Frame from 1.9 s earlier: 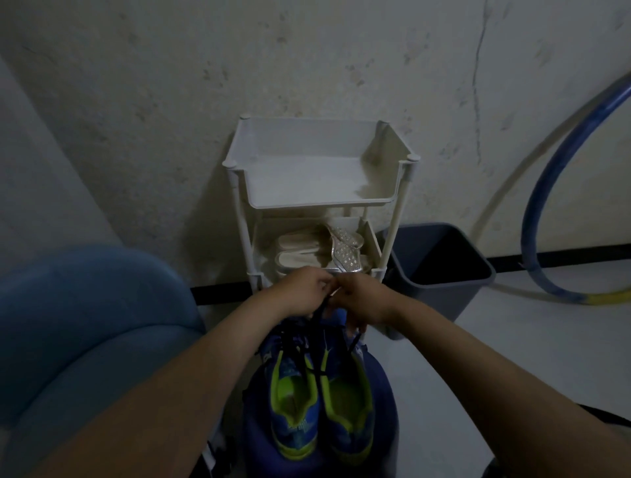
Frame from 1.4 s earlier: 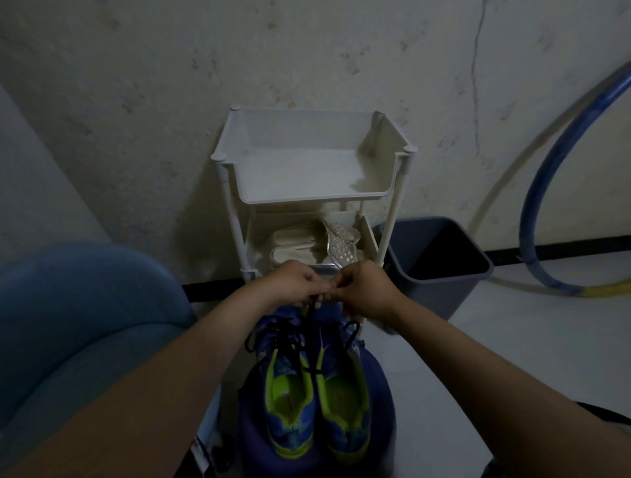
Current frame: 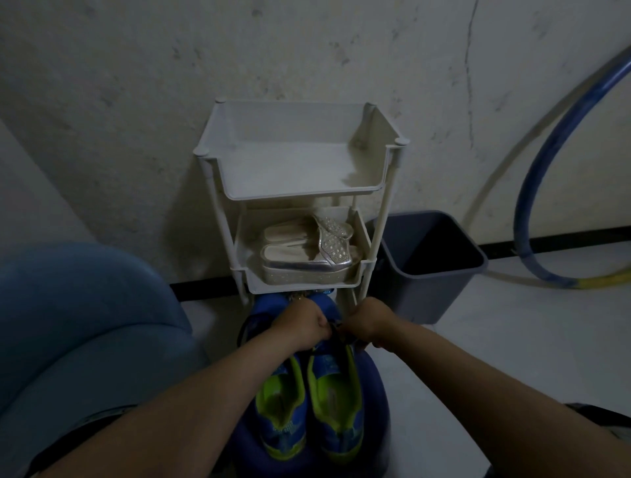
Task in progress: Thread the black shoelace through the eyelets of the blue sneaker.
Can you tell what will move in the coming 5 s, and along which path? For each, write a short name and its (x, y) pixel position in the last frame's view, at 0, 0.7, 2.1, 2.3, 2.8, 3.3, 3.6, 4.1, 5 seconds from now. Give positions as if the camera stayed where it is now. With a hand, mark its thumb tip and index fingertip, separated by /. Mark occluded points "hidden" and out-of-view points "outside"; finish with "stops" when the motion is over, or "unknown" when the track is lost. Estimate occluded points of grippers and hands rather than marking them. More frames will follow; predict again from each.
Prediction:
black shoelace: (335, 326) (339, 332) (344, 301) (346, 304) (339, 285) (343, 319) (345, 321) (332, 300) (332, 298)
left hand: (328, 331)/(319, 340) (332, 337)/(330, 333) (327, 294)/(341, 283) (351, 298)/(347, 304) (340, 251)/(341, 260) (321, 289)/(315, 300) (325, 348)/(321, 343) (318, 266)/(320, 278) (327, 255)/(334, 267)
right hand: (343, 330)/(349, 335) (344, 333)/(351, 340) (347, 249)/(339, 262) (349, 241)/(337, 247) (336, 304)/(336, 315) (350, 289)/(352, 304) (353, 294)/(346, 291) (356, 303)/(337, 304) (330, 324)/(342, 326)

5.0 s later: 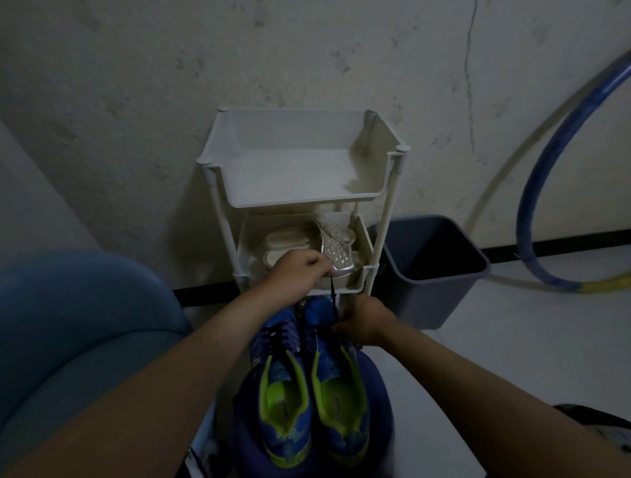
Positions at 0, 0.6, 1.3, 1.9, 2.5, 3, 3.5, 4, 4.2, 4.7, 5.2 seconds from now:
black shoelace: (334, 305) (327, 297) (335, 312) (326, 291) (339, 281) (342, 311) (351, 327) (323, 333) (321, 336) (318, 338) (313, 336)
left hand: (330, 261)/(337, 273) (306, 261)/(313, 273) (315, 263)/(311, 279) (280, 273)/(273, 286) (298, 276)/(299, 288) (323, 286)/(323, 297) (328, 275)/(323, 293) (317, 343)/(304, 338) (312, 341)/(304, 342) (310, 340)/(304, 338) (302, 338)/(302, 339)
right hand: (333, 330)/(345, 332) (353, 231)/(365, 262) (354, 319)/(361, 313) (365, 299)/(363, 294) (362, 286)/(361, 286) (336, 292)/(333, 298) (329, 291)/(335, 287) (327, 325)/(325, 324) (326, 326)/(325, 325) (321, 332)/(329, 329) (318, 335)/(324, 334)

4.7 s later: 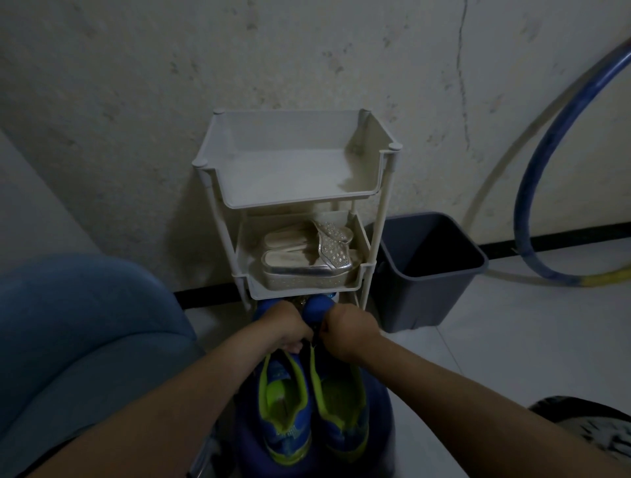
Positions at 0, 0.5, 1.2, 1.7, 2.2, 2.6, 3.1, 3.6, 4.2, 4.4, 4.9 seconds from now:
black shoelace: (317, 336) (312, 334) (302, 292) (290, 288) (291, 278) (305, 296) (320, 298) (316, 280) (326, 315) (324, 317) (316, 295)
left hand: (309, 338)/(303, 336) (301, 336)/(301, 338) (290, 290)/(294, 281) (277, 232)/(286, 255) (272, 250)/(285, 251) (305, 305)/(307, 305) (316, 291)/(319, 303) (293, 275)/(289, 285) (337, 292)/(343, 272) (339, 290)/(332, 307) (306, 289)/(306, 295)
right hand: (319, 330)/(328, 327) (316, 333)/(323, 332) (299, 302)/(305, 309) (310, 284)/(299, 280) (287, 288)/(289, 304) (296, 278)/(308, 294) (324, 289)/(334, 290) (339, 287)/(339, 300) (327, 305)/(336, 315) (323, 304)/(342, 314) (327, 297)/(337, 306)

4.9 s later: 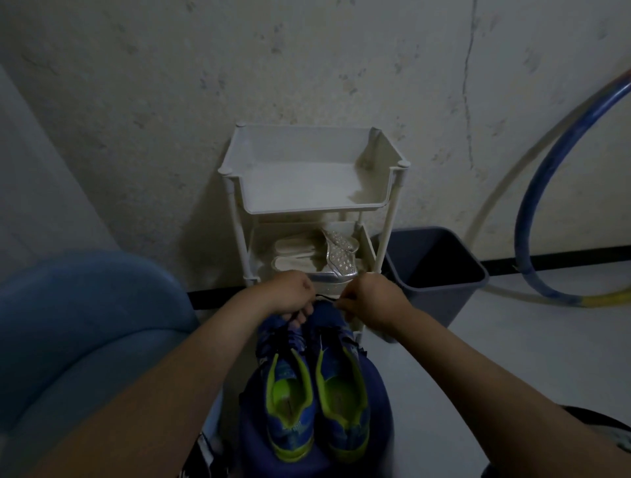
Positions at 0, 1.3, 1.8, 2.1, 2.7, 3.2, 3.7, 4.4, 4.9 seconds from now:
black shoelace: (323, 299) (346, 338) (346, 335) (345, 335) (346, 338) (355, 308) (354, 288) (364, 308) (360, 345)
left hand: (314, 292)/(315, 299) (337, 342)/(330, 346) (338, 342)/(329, 350) (341, 338)/(334, 346) (342, 350)/(335, 348) (357, 309)/(351, 321) (342, 262)/(349, 258) (362, 314)/(361, 322) (338, 363)/(353, 326)
right hand: (334, 301)/(343, 310) (352, 338)/(357, 345) (352, 339)/(357, 344) (350, 337)/(356, 343) (349, 335)/(356, 342) (366, 275)/(361, 287) (346, 302)/(344, 319) (368, 278)/(364, 288) (373, 346)/(367, 324)

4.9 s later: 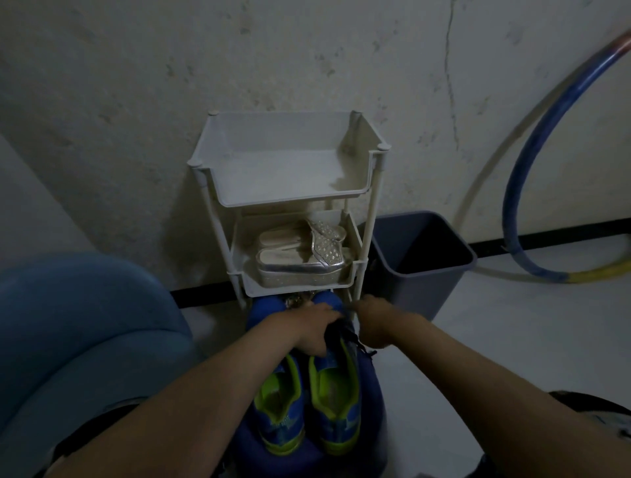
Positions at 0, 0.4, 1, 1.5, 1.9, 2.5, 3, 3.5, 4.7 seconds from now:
black shoelace: (349, 335) (336, 335) (347, 321) (322, 297) (311, 273) (294, 258) (308, 277) (321, 274) (313, 338)
left hand: (327, 354)/(342, 316) (314, 354)/(323, 323) (326, 308)/(335, 306) (326, 268)/(323, 285) (291, 222)/(306, 228) (260, 201)/(273, 196) (255, 219)/(274, 228) (299, 261)/(303, 268) (303, 347)/(296, 344)
right hand: (361, 336)/(355, 313) (342, 327)/(350, 326) (319, 294)/(331, 310) (332, 268)/(335, 255) (314, 290)/(323, 306) (290, 265)/(291, 287) (336, 284)/(327, 267) (323, 276)/(323, 288) (323, 335)/(326, 331)

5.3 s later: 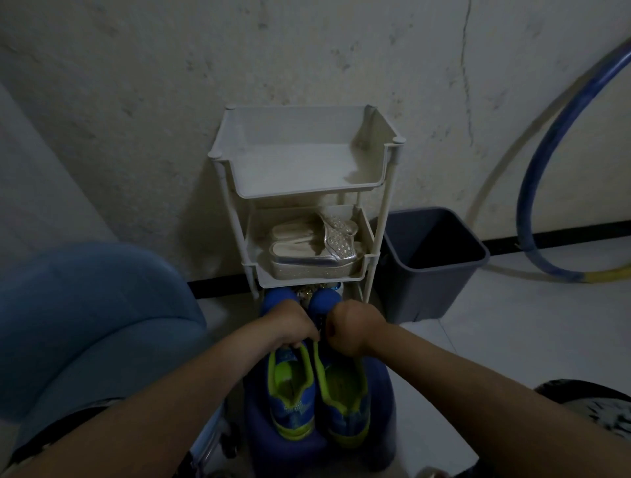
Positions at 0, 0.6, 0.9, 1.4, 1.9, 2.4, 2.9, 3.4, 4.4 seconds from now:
black shoelace: (322, 333) (322, 332) (322, 332) (317, 329) (308, 312) (309, 290) (301, 277) (310, 289) (317, 283)
left hand: (318, 336)/(310, 336) (318, 335)/(312, 334) (316, 334)/(310, 335) (307, 332)/(307, 339) (291, 293)/(296, 300) (308, 309)/(314, 305) (287, 226)/(297, 239) (315, 304)/(320, 311) (290, 280)/(288, 288)
right hand: (328, 330)/(335, 334) (327, 334)/(333, 337) (325, 333)/(332, 334) (321, 330)/(326, 335) (314, 319)/(313, 313) (306, 266)/(313, 277) (305, 300)/(301, 305) (301, 270)/(304, 282) (339, 287)/(338, 293)

